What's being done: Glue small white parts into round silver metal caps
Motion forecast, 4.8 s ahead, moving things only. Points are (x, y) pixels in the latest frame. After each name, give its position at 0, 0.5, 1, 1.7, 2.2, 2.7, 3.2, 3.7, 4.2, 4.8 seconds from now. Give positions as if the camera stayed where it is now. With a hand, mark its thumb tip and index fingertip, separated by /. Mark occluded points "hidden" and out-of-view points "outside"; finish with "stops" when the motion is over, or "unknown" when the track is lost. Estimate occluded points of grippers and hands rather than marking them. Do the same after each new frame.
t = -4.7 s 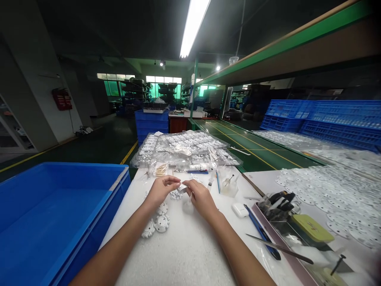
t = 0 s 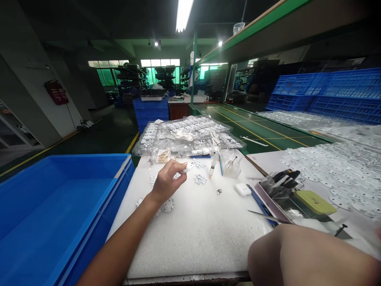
round silver metal cap: (185, 169) (180, 161) (185, 166) (187, 170) (187, 170) (186, 170) (186, 170) (177, 163) (170, 158) (185, 168)
translucent glue squeeze bottle: hidden (317, 186) (224, 157) (216, 167) (214, 168) (213, 168) (213, 168) (209, 161) (190, 183) hidden
left hand: (184, 172)/(188, 168) (179, 165)/(177, 159) (186, 166)/(179, 163) (188, 171)/(182, 167) (188, 172)/(183, 168) (187, 172)/(182, 168) (187, 171)/(182, 168) (177, 164)/(172, 161) (171, 160)/(166, 158) (185, 170)/(179, 165)

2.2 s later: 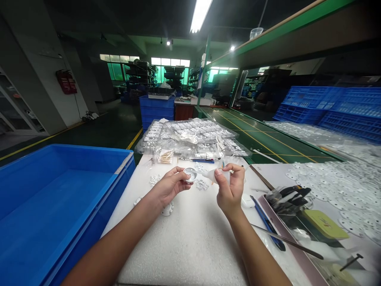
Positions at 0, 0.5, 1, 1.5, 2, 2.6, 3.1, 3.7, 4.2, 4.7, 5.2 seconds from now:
round silver metal cap: (190, 175) (189, 175) (189, 175) (180, 166) (174, 160) (188, 173) (192, 177) (193, 179) (192, 176) (194, 180) (197, 180)
translucent glue squeeze bottle: (220, 176) (218, 176) (218, 176) (214, 168) (192, 188) hidden hidden hidden hidden hidden (196, 190)
thin dark-tipped applicator stick: (239, 170) (239, 170) (239, 170) (239, 170) (239, 170) (238, 171) (218, 174) (216, 177) (249, 163) (241, 170) (241, 170)
left hand: (191, 176)/(186, 172) (191, 176)/(185, 171) (190, 176)/(185, 172) (181, 167)/(175, 163) (175, 162)/(169, 160) (189, 175)/(182, 168) (194, 180)/(188, 172) (195, 181)/(189, 174) (192, 180)/(187, 172) (195, 183)/(190, 176) (199, 182)/(191, 175)
right hand: (219, 171)/(224, 170) (219, 171)/(223, 171) (218, 172)/(222, 172) (212, 164)/(217, 166) (189, 188)/(201, 182) (239, 166)/(240, 169) (229, 178)/(222, 175) (219, 178)/(213, 174) (267, 166)/(258, 164) (247, 164)/(245, 164) (204, 181)/(200, 173)

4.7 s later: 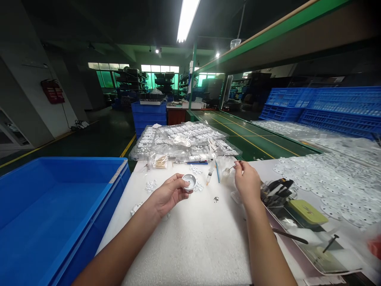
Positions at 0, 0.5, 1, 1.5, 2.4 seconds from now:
round silver metal cap: (189, 182) (191, 182) (199, 174) (217, 163) (200, 173)
small white part: hidden hidden hidden (189, 168) (201, 168)
left hand: (190, 184)/(185, 178) (193, 183)/(185, 177) (181, 168)/(181, 164) (193, 168)/(190, 168) (203, 164)/(201, 165)
right hand: (236, 163)/(235, 163) (197, 182)/(194, 175) (203, 173)/(200, 169) (219, 163)/(217, 162) (207, 176)/(204, 170)

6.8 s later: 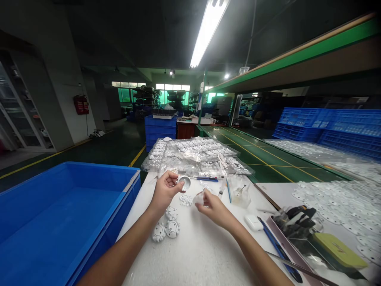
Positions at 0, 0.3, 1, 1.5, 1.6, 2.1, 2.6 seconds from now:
round silver metal cap: (185, 183) (183, 183) (190, 193) (192, 197) stops
translucent glue squeeze bottle: (199, 200) (214, 164) (231, 192) (224, 197) stops
left hand: (186, 181)/(177, 179) (184, 180)/(176, 180) (191, 192)/(185, 190) (194, 195)/(187, 194) stops
right hand: (198, 202)/(204, 201) (213, 168)/(208, 164) (226, 185)/(228, 184) (220, 190)/(221, 188) stops

